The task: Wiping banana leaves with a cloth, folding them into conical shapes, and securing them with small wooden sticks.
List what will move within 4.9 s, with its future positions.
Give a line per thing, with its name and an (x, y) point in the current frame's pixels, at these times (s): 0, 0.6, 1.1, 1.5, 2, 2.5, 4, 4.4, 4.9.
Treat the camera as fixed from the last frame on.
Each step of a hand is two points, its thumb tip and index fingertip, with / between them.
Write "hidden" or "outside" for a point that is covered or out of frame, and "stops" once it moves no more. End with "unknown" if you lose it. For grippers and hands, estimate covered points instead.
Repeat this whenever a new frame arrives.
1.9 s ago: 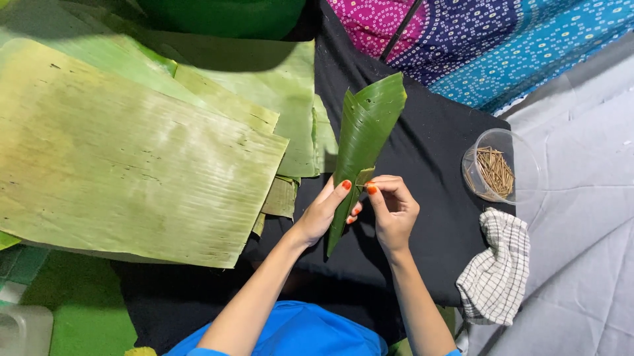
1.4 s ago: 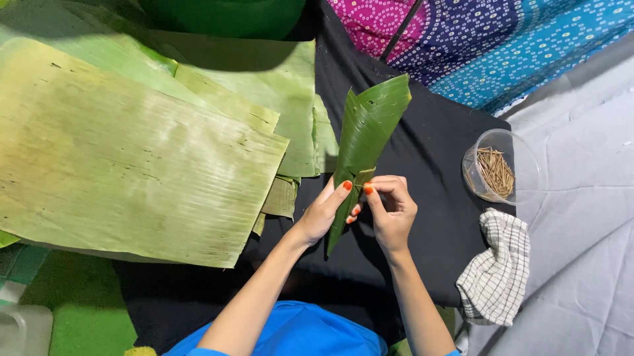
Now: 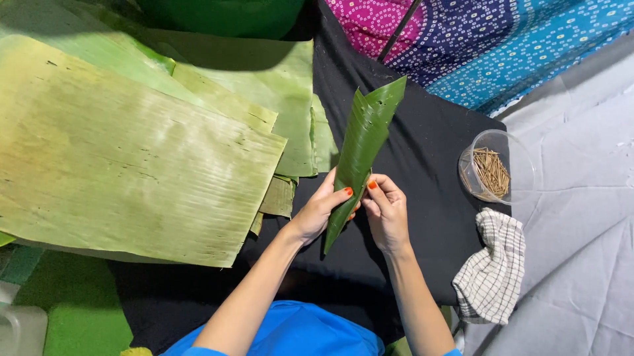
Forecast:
rolled banana leaf cone: (361, 153) (358, 153) (362, 153) (329, 129) (327, 150) (337, 157) (426, 177) (396, 153) (386, 155)
left hand: (349, 192)/(351, 159) (352, 189)/(356, 162) (358, 193)/(361, 169) (349, 177)/(348, 155) (338, 155)/(325, 134) (333, 163)/(329, 142) (379, 213)/(386, 166) (367, 203)/(371, 165) (367, 214)/(364, 167)
right hand: (371, 181)/(364, 183) (369, 181)/(367, 179) (358, 187)/(360, 186) (347, 201)/(372, 173) (381, 194)/(394, 173) (392, 190)/(404, 191) (374, 227)/(389, 194) (375, 198)/(405, 157) (364, 207)/(375, 180)

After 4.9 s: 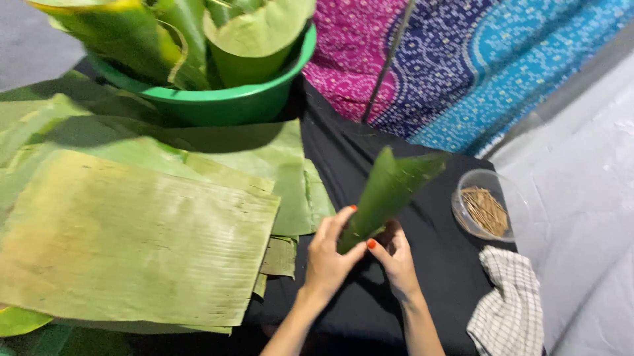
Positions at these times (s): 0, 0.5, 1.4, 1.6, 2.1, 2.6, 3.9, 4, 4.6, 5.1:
rolled banana leaf cone: (384, 196) (372, 197) outside outside outside outside stops
large yellowish banana leaf sheet: (139, 242) (139, 242) (139, 242) (139, 242) (139, 242) (139, 242) (274, 211) (265, 217) (132, 213) (152, 201)
small green banana leaf sheet: hidden hidden hidden hidden hidden hidden (160, 266) (154, 270) (117, 321) (99, 340)
left hand: (375, 253)/(365, 211) (341, 256)/(335, 214) outside outside (58, 12)/outside (62, 164)/(30, 134) (79, 237)/(42, 216) (76, 242)/(67, 239) (6, 322)/(15, 307) outside
right hand: (372, 247)/(380, 220) (366, 240)/(372, 207) outside outside (152, 41)/outside (213, 145)/(196, 107) (361, 226)/(366, 213) (351, 227)/(355, 215) (259, 196)/(292, 164) (214, 331)/(226, 352)

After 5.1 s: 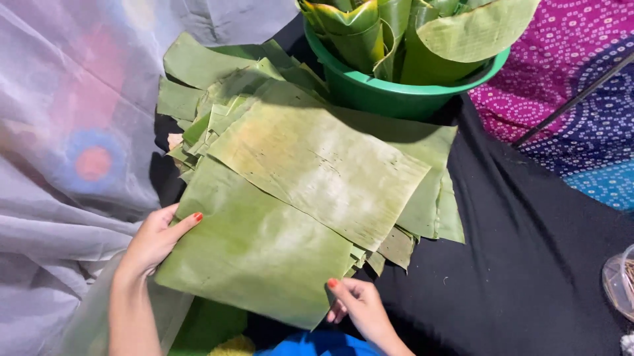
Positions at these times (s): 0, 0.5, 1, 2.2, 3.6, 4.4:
small green banana leaf sheet: (258, 247) (264, 210) (326, 197) (488, 302) (499, 304) (495, 307)
white checkered cloth: hidden outside outside outside (568, 304) (609, 338)
left hand: (195, 221)/(202, 218) (181, 184)/(183, 172) (271, 165)/(254, 138) (431, 248)/(436, 227) (437, 256)/(450, 229) (429, 257)/(448, 231)
right hand: (332, 283)/(335, 304) (354, 260)/(344, 256) (388, 224)/(392, 227) (576, 354)/(588, 355) (476, 279)/(506, 266) (511, 304)/(536, 286)

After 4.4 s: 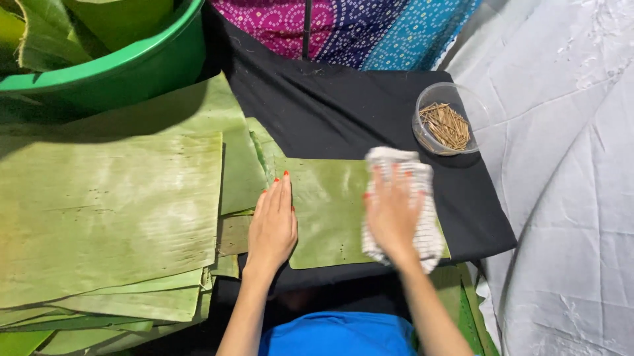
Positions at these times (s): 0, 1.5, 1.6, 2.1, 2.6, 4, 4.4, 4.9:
small green banana leaf sheet: (357, 211) (354, 213) (355, 220) (362, 226) (368, 167) (346, 209) (354, 204) (359, 201)
white checkered cloth: (401, 208) (506, 251) (506, 251) (506, 251) (506, 251) (389, 220) (341, 204) (331, 208)
left hand: (289, 210)/(288, 176) (299, 201)/(277, 167) (294, 197)/(270, 162) (285, 202)/(294, 195) (269, 164)/(283, 158) (300, 211)/(285, 185) (296, 208)/(288, 184) (297, 207)/(287, 184)
right hand: (369, 196)/(376, 169) (412, 194)/(425, 176) (408, 194)/(417, 181) (422, 191)/(423, 183) (455, 164)/(460, 158) (404, 196)/(414, 177) (330, 193)/(327, 171) (307, 202)/(307, 175)

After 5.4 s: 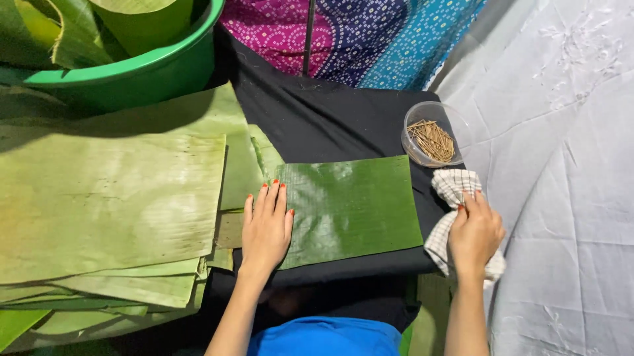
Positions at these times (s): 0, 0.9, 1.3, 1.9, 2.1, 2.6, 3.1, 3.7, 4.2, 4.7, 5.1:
small green banana leaf sheet: (345, 211) (356, 216) (370, 201) (349, 214) (345, 218) (351, 216) (347, 215) (354, 211) (354, 211) (348, 207) (345, 215)
white checkered cloth: (462, 222) (476, 228) stops
left hand: (292, 210)/(284, 186) (284, 194)/(289, 187) (280, 217)/(295, 212) (287, 242)/(294, 239) (290, 240)/(295, 239) (311, 205)/(321, 194) (321, 196)/(327, 193) (343, 213)/(337, 188) (313, 213)/(315, 203) (319, 216)/(319, 206) (331, 214)/(327, 227)
right hand: (461, 210)/(460, 198) (420, 204)/(424, 194) (440, 209)/(446, 205) (414, 213)/(421, 198) (399, 215)/(418, 197) (394, 220)/(398, 209) (371, 253)/(358, 225) (358, 248)/(385, 192) (380, 252)/(385, 211) (381, 238)/(386, 215) (354, 256)/(366, 229)

